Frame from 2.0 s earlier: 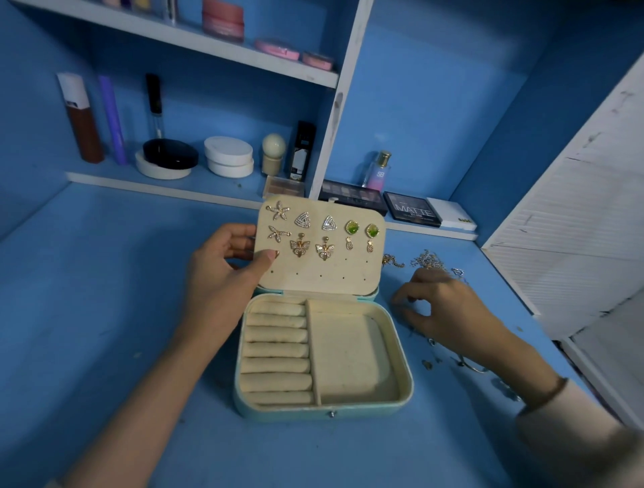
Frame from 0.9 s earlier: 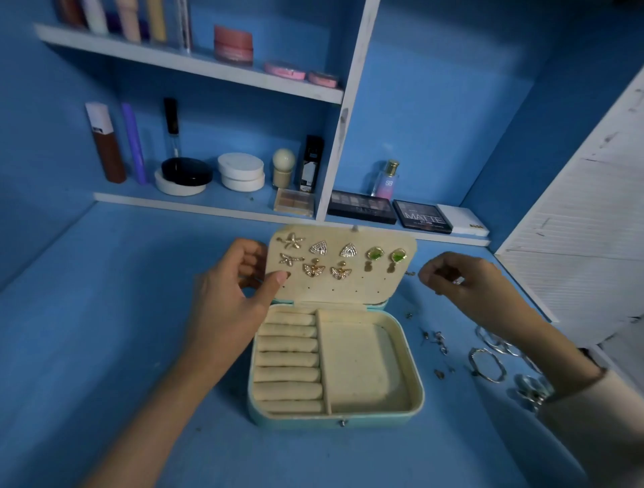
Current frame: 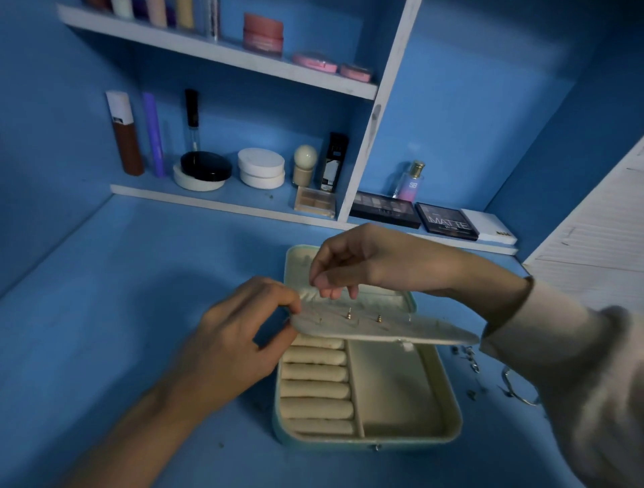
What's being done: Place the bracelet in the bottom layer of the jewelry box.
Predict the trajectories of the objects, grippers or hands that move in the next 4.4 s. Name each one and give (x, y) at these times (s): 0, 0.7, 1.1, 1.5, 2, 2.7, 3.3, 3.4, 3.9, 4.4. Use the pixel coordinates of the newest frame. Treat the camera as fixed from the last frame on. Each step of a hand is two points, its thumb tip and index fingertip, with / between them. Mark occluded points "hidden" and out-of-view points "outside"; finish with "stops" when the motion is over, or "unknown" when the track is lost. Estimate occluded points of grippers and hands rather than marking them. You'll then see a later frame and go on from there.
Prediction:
cream earring panel of the jewelry box: (380, 325) (379, 327) (380, 328) (381, 328) (381, 331) (379, 304) (359, 264) stops
left hand: (297, 313)/(296, 305) (294, 312)/(296, 305) (294, 313)/(295, 306) (295, 312)/(295, 306) (292, 315)/(294, 310) (309, 301)/(300, 282) (309, 269)/(305, 242) stops
right hand: (317, 281)/(314, 286) (315, 300)/(309, 303) (312, 307)/(305, 310) (320, 307)/(308, 309) (315, 308)/(308, 316) (449, 241)/(403, 277) (462, 267)/(420, 257) (460, 270)/(422, 260) (459, 321)/(447, 320) (492, 386)/(476, 381)

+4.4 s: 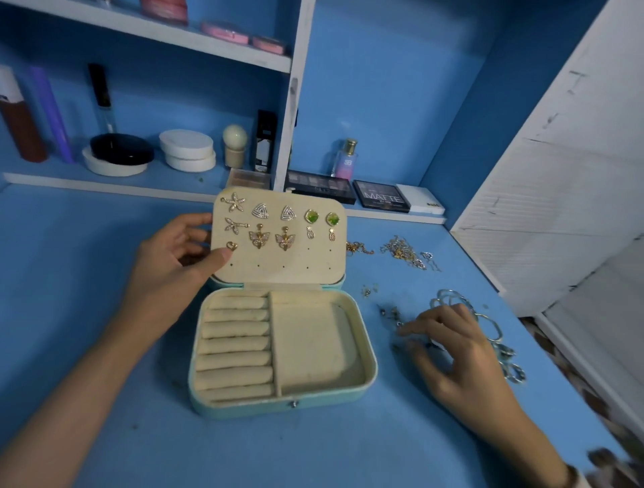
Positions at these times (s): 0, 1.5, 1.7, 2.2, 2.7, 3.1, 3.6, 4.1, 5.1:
gold heart stud earring: (396, 348) (285, 225) (275, 241) (261, 251) stops
left hand: (231, 250)/(223, 217) (274, 246)/(231, 214) (265, 248)/(232, 216) (256, 246)/(235, 217) (255, 245)/(236, 217) (256, 245)/(236, 214) (257, 245)/(237, 217) (260, 249)/(236, 218) (262, 247)/(235, 219)
right hand: (410, 338)/(398, 336) (282, 228)/(277, 215) (279, 242)/(275, 235) (266, 253)/(263, 244) (267, 249)/(266, 244) (271, 246)/(273, 240) (273, 244)/(271, 238) (276, 248)/(271, 237) (349, 237)/(343, 233)

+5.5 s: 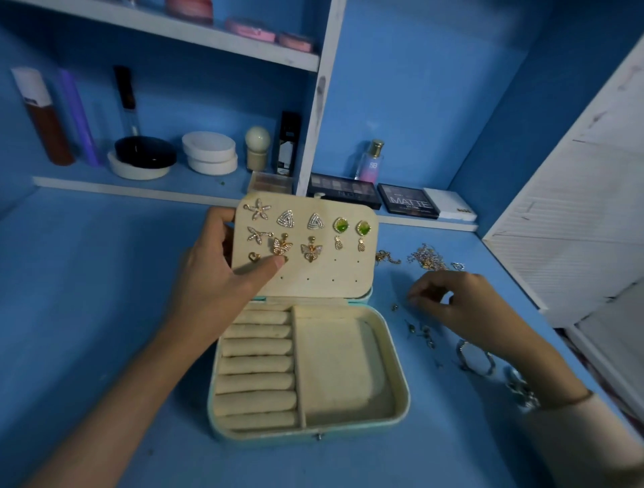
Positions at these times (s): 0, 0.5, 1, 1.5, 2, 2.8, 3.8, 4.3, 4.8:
cream earring panel of the jewelry box: (305, 246) (305, 246) (305, 246) (305, 245) (305, 246) (305, 246) (327, 307) stops
left hand: (284, 259)/(258, 233) (285, 258)/(256, 232) (284, 260)/(258, 231) (284, 260)/(256, 230) (282, 260)/(253, 229) (285, 260)/(256, 229) (267, 304)/(257, 272) stops
right hand: (413, 300)/(407, 304) (414, 294)/(397, 296) (409, 294)/(388, 295) (390, 290)/(392, 292) (386, 291)/(385, 291) (377, 286)/(375, 284) (302, 271)/(301, 275) (289, 288)/(283, 291) (291, 288)/(284, 291)

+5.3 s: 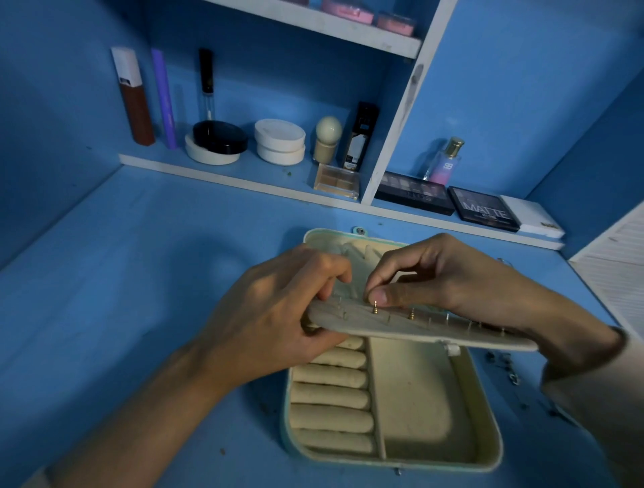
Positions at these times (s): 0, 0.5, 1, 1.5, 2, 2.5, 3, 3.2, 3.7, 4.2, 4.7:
cream earring panel of the jewelry box: (418, 323) (417, 327) (417, 332) (416, 326) (408, 272) (393, 255) (382, 253) stops
gold heart stud earring: hidden hidden hidden hidden (366, 276) (355, 259) stops
left hand: (345, 308)/(341, 274) (346, 309)/(342, 275) (350, 313)/(341, 277) (346, 307)/(341, 268) (371, 284)/(332, 230) (362, 280)/(332, 202) (346, 273)/(328, 192) stops
right hand: (371, 302)/(361, 304) (376, 303)/(362, 304) (372, 307)/(365, 313) (373, 303)/(368, 311) (454, 208)/(432, 250) (500, 219)/(444, 245) (474, 322)/(468, 327) (489, 341)/(477, 342) (525, 382)/(520, 378) (515, 381)/(510, 373) (515, 375)/(509, 373)

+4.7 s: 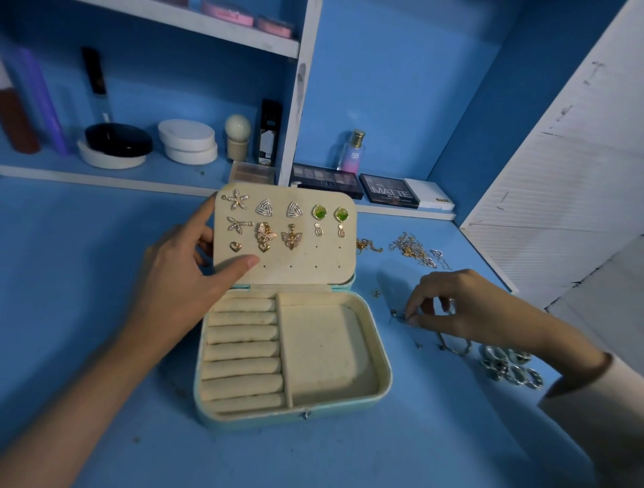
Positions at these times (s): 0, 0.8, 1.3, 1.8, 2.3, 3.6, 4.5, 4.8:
small silver stud earring: (404, 317) (320, 228) (303, 253) (309, 258) (293, 255) (296, 244) (294, 249) (294, 249)
left hand: (254, 260)/(228, 185) (303, 236)/(246, 164) (298, 237)/(250, 161) (297, 237)/(251, 162) (297, 235)/(251, 163) (297, 245)/(256, 159) (296, 244)/(251, 157) (296, 245)/(251, 159)
right hand: (411, 323)/(405, 322) (318, 232)/(312, 219) (306, 258)/(304, 256) (295, 263)/(286, 250) (294, 255)/(294, 230) (301, 249)/(295, 247) (389, 271)/(378, 268) (402, 279)/(390, 278)

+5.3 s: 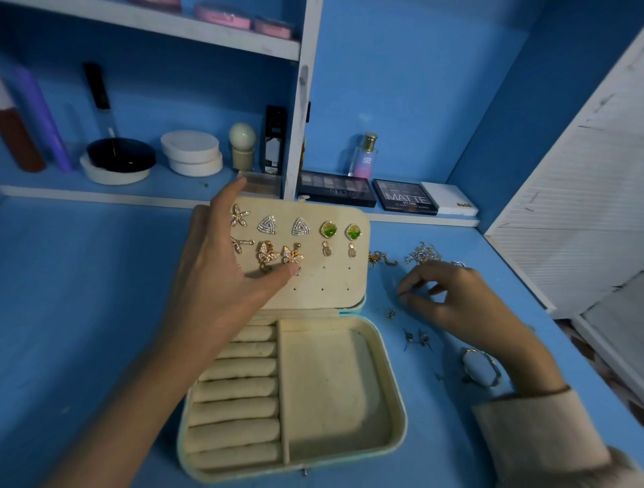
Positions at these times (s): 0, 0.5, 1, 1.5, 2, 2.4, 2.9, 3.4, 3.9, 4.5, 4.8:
right hand: (404, 299)/(398, 299) (408, 301)/(388, 307) (406, 302)/(376, 303) (405, 300)/(378, 309) (387, 301)/(385, 302) (379, 299)/(376, 300) (376, 302)/(374, 303) (378, 302)/(370, 301) (373, 303)/(371, 304) (382, 303)/(370, 300) (384, 304)/(370, 302)

